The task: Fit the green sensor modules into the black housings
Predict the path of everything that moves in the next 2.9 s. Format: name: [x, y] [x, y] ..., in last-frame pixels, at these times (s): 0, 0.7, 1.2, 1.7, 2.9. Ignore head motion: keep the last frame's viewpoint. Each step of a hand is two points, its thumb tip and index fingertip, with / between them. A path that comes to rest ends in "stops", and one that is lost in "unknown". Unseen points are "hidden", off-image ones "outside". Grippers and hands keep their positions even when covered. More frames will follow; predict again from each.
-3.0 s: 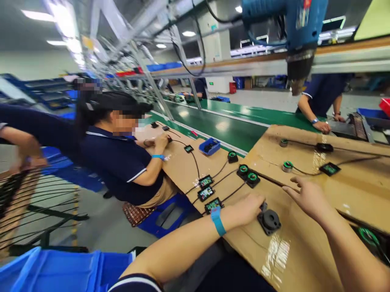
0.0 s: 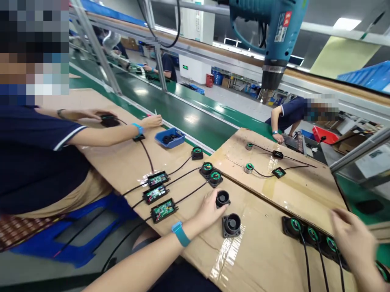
black square housing: [222, 199] [212, 193] [210, 198] [228, 196] [232, 213]
black square housing: [232, 225] [232, 225] [232, 225] [232, 225] [210, 208]
green sensor module with cable and circuit board: [249, 168] [233, 180] [215, 194] [236, 192] [235, 209]
left hand: [224, 205]/[222, 191] [219, 199]/[218, 188] [211, 202]/[218, 188] [227, 220]/[219, 190] [216, 226]/[220, 213]
right hand: [313, 205]/[315, 204] [229, 183]/[234, 175] [215, 199]/[218, 192] [233, 194]/[236, 188] [254, 210]/[250, 199]

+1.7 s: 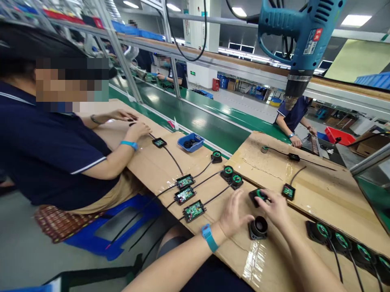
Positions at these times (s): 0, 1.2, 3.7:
black square housing: [257, 198] [306, 226] [306, 226]
black square housing: [258, 227] [237, 209] [232, 207]
green sensor module with cable and circuit board: [261, 195] [259, 211] [308, 222]
green sensor module with cable and circuit board: [264, 149] [264, 149] [242, 204]
left hand: [255, 221]/[246, 192] [245, 226]/[250, 214] [242, 213]/[242, 199]
right hand: [258, 196]/[260, 190] [279, 212]/[274, 202] [242, 215]/[251, 198]

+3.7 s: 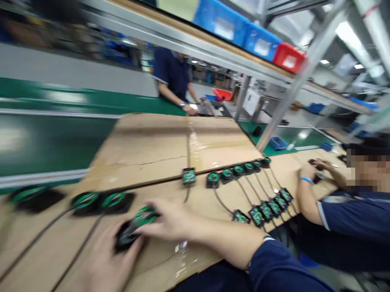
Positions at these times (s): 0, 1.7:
black square housing: [127, 235] [145, 209]
green sensor module with cable and circuit board: [146, 216] [150, 203]
right hand: [135, 238]/[144, 205] [140, 222]/[142, 208]

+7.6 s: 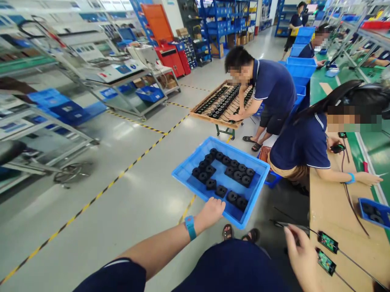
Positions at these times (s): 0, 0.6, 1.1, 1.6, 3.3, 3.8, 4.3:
black round foam pads: hidden hidden hidden hidden [235, 191] [249, 188] [249, 180]
left hand: [223, 214]/[222, 208] [224, 199]/[225, 193] [220, 198]/[227, 196] [221, 196]/[227, 193] unknown
right hand: [285, 232]/[286, 229] [245, 201]/[244, 202] [247, 206]/[243, 204] [242, 195]/[242, 197] [239, 188]/[239, 192] [250, 185]/[251, 183] [248, 181]/[250, 180]

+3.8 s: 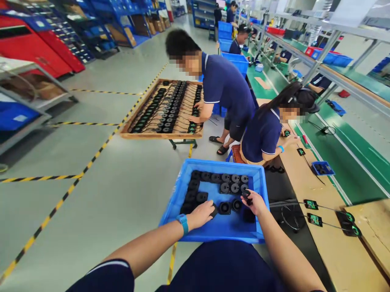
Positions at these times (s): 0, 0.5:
black round foam pads: [247, 196] [243, 188]
left hand: [212, 217]/[212, 215] [200, 201]/[195, 204]

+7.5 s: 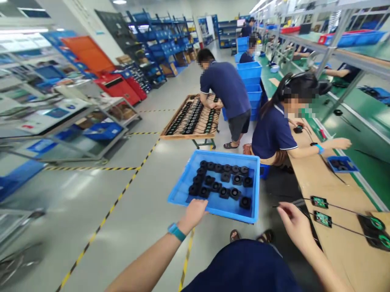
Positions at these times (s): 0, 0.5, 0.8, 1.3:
left hand: [207, 212]/[205, 208] [200, 187]/[200, 189] [197, 182]/[200, 181] [201, 184]/[199, 186]
right hand: [280, 210]/[279, 205] [230, 179]/[229, 177] [227, 171]/[228, 170] [224, 168]/[228, 170]

